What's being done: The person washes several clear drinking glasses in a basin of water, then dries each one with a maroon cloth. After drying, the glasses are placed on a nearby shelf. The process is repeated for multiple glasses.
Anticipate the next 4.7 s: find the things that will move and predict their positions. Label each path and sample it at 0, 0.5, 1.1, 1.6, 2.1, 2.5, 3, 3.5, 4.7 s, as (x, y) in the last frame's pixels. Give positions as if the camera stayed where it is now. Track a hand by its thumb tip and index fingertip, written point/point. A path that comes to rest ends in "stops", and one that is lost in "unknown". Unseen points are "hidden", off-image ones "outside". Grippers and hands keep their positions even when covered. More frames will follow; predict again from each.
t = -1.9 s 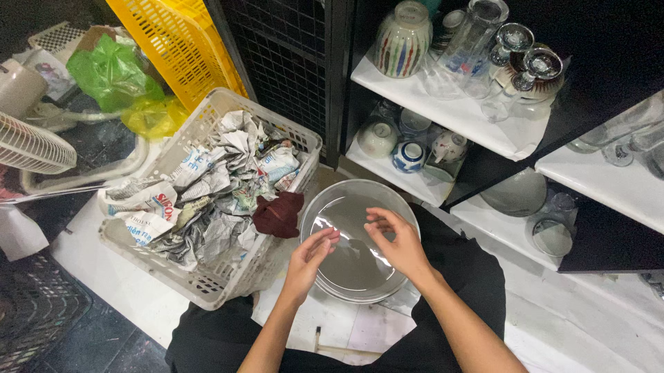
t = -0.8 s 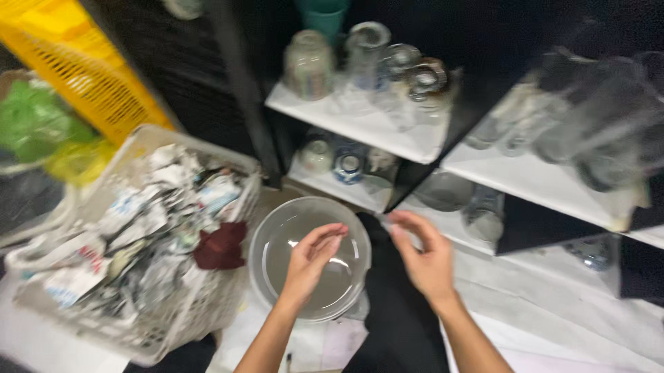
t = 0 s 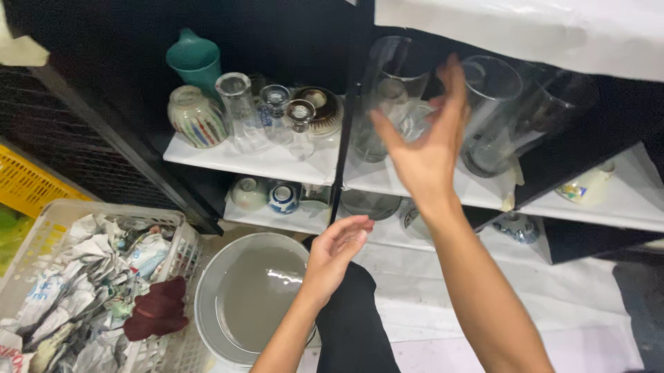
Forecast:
tall clear drinking glass: (386, 99) (383, 101) (348, 254) (255, 285) (272, 273) (274, 276) (270, 273) (268, 280) (269, 283)
left hand: (363, 237)/(366, 218) (349, 245)/(352, 229) (279, 285)/(284, 257) (269, 315)/(260, 297) (284, 304)/(269, 293) (285, 301)/(277, 294) (285, 299)/(281, 298) (282, 295)/(254, 284) (258, 290)/(271, 298)
right hand: (381, 123)/(458, 69) (368, 114)/(418, 58) (344, 282)/(364, 204) (238, 282)/(257, 251) (255, 270)/(278, 252) (250, 271)/(274, 250) (253, 267)/(277, 255) (248, 270)/(271, 264) (265, 251)/(273, 257)

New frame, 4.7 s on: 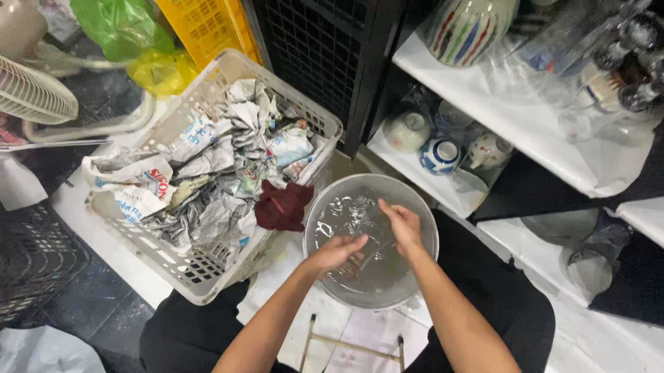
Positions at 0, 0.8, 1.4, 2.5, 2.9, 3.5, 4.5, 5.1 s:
tall clear drinking glass: (365, 234) (369, 236) (365, 234) (360, 247) (360, 246) (357, 251) (378, 241) (365, 244)
left hand: (363, 239)/(363, 250) (371, 264)/(352, 241) (372, 260)/(370, 252) (359, 224)/(358, 234) (343, 211)/(353, 219) (349, 213)/(349, 219) (341, 223)/(345, 232) (344, 245)/(340, 234)
right hand: (380, 202)/(381, 212) (365, 217)/(388, 215) (365, 216)/(387, 219) (354, 259)/(365, 242) (365, 249)/(356, 254) (367, 281)/(378, 235) (398, 234)/(402, 216) (384, 225)/(392, 224)

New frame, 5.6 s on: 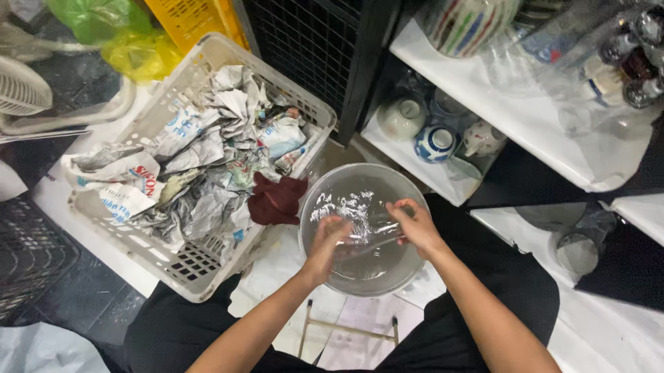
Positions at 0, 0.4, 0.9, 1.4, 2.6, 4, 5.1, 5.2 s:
tall clear drinking glass: (366, 233) (365, 233) (363, 236) (359, 242) (351, 247) (354, 242) (355, 222) (354, 226)
left hand: (347, 228)/(341, 223) (327, 219)/(330, 221) (331, 221)/(333, 227) (328, 217)/(334, 223) (339, 218)/(338, 209) (362, 238)/(362, 218) (375, 235)/(355, 221) (373, 234)/(356, 222)
right hand: (387, 205)/(391, 208) (378, 212)/(386, 210) (389, 207)/(383, 210) (373, 257)/(372, 229) (350, 273)/(351, 248) (365, 269)/(344, 263) (356, 260)/(362, 238) (357, 259)/(361, 235)

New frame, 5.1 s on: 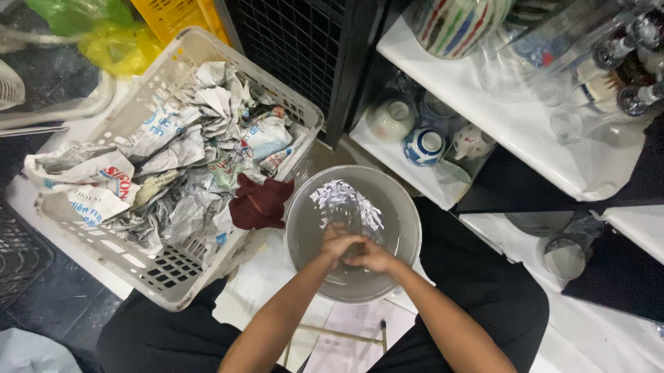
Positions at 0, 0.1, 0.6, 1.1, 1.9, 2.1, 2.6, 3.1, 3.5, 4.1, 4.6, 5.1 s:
tall clear drinking glass: (344, 223) (343, 227) (349, 224) (353, 223) (359, 234) (354, 235) (351, 236) (348, 230) (349, 230) (348, 233) (347, 241) (350, 252)
left hand: (364, 236)/(344, 221) (362, 235)/(345, 222) (363, 243)/(344, 229) (343, 249)/(338, 241) (356, 272)/(345, 249) (366, 260)/(351, 261) (367, 254)/(343, 248) (347, 251)/(336, 237) (354, 251)/(337, 243) (351, 256)/(339, 230) (352, 264)/(339, 237) (362, 286)/(338, 248)
right hand: (345, 262)/(352, 239) (346, 261)/(351, 235) (350, 253)/(348, 234) (378, 201)/(363, 206) (374, 203)/(372, 208) (362, 201)/(371, 201) (350, 213)/(376, 216) (364, 212)/(376, 220) (358, 211)/(360, 223) (357, 209)/(348, 237) (358, 210)/(348, 244) (370, 208)/(359, 218)

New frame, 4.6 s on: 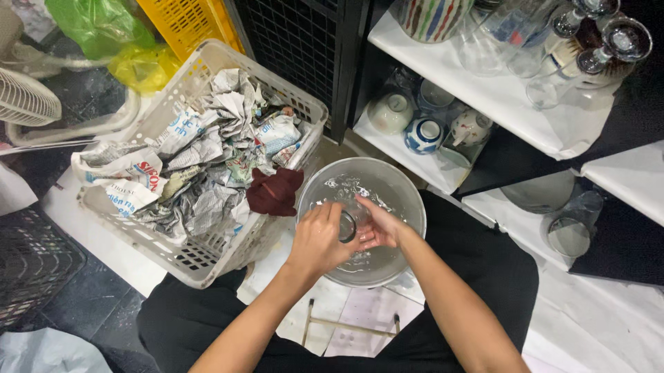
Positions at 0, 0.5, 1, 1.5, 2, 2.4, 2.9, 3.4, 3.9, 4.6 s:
tall clear drinking glass: (351, 221) (353, 227) (338, 255) (339, 251) (343, 245) (342, 242) (343, 246) (339, 246) (340, 247) hidden
maroon cloth: (273, 192) (273, 192) (273, 192) (273, 192) (273, 192) (273, 192) (273, 192) (271, 168) (268, 131) (321, 248)
left hand: (355, 236)/(341, 211) (362, 248)/(339, 214) (352, 241)/(358, 252) (349, 245)/(353, 249) (357, 243)/(355, 246) (352, 238)/(355, 241) (355, 245)/(341, 237) (353, 250)/(337, 235) (349, 253)/(344, 232) (340, 246)/(345, 219)
right hand: (360, 195)/(353, 230) (370, 191)/(362, 203) (360, 198)/(359, 207) (380, 229)/(370, 215) (375, 217)/(371, 195) (366, 198)/(367, 194) (305, 195)/(312, 170) (259, 149)/(271, 151) (303, 58)/(303, 70) outside/(353, 361)

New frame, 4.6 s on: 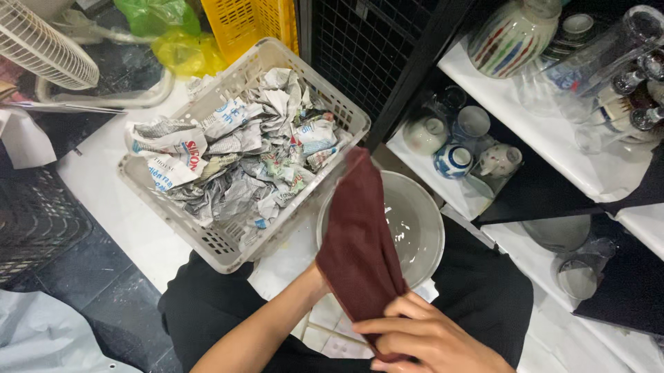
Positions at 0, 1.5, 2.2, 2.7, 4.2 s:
tall clear drinking glass: hidden (380, 216) (443, 210) (412, 227) (422, 214)
maroon cloth: (361, 247) (362, 248) (414, 221) (386, 228) (384, 251)
left hand: (372, 249)/(377, 224) (377, 277)/(373, 225) (351, 227)/(367, 252) (356, 227)/(376, 219) (335, 222)/(347, 231)
right hand: (378, 372)/(389, 357) (365, 257)/(371, 213) (404, 225)/(455, 193) (380, 247)/(412, 207) (430, 228)/(406, 205)

